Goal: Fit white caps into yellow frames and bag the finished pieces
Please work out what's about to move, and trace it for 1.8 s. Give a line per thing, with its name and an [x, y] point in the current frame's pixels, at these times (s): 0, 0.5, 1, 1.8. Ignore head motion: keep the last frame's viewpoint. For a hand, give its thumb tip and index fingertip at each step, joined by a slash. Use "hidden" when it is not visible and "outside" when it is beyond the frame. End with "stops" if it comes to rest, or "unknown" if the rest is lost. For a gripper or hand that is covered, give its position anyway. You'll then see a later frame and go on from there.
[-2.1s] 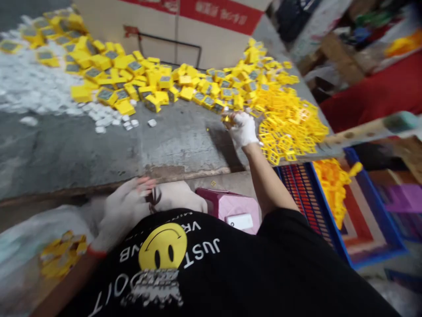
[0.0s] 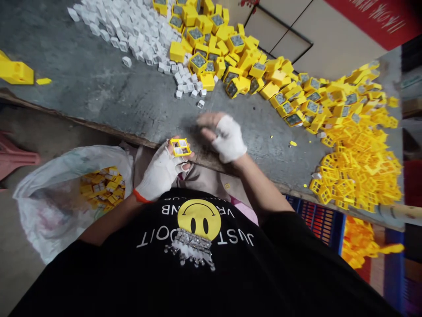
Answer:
yellow plastic frame: [180, 147] [175, 144] [171, 147] [176, 156]
small white cap: [200, 104] [200, 104] [193, 139] hidden
left hand: [174, 141]/[178, 138] [171, 142]/[171, 134] [165, 145]/[167, 138] [175, 150]/[180, 149]
right hand: [197, 130]/[189, 126] [193, 123]/[191, 124] [196, 141]/[192, 134] [171, 160]/[172, 158]

